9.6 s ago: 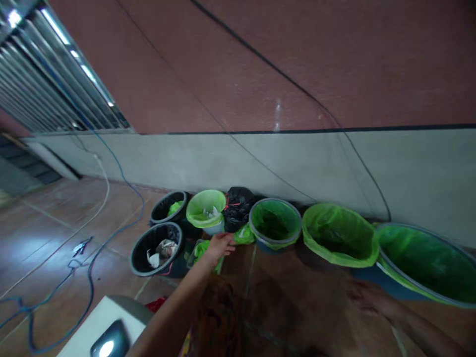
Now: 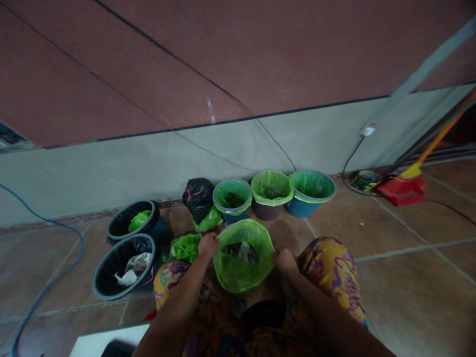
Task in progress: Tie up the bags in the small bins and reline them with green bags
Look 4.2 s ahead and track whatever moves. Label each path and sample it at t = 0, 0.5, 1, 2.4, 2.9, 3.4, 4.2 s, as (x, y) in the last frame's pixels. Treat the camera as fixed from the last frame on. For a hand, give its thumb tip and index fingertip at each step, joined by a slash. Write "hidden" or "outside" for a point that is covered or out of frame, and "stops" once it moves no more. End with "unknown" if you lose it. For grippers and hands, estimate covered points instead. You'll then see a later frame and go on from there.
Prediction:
green trash bag with white drawstrings: (244, 256) (243, 252) (241, 260) (237, 258) (233, 258) (234, 258) (238, 264)
left hand: (217, 241)/(217, 238) (209, 236)/(212, 238) (229, 227)/(233, 225) (237, 228)/(240, 235) (244, 239)/(249, 242) (240, 228)/(244, 235) (242, 242)/(247, 240)

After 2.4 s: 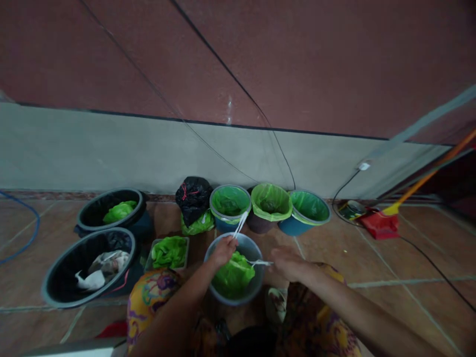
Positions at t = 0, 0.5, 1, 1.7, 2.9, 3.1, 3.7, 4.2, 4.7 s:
left hand: (237, 240)/(238, 248) (243, 253)/(247, 257) (240, 240)/(243, 248) (239, 256)/(245, 254) (237, 252)/(241, 255) (239, 252)/(243, 255) (232, 249)/(234, 252) (238, 242)/(238, 250) (247, 249)/(244, 253)
right hand: (263, 267)/(269, 271) (233, 225)/(235, 230) (246, 250)/(248, 260) unknown

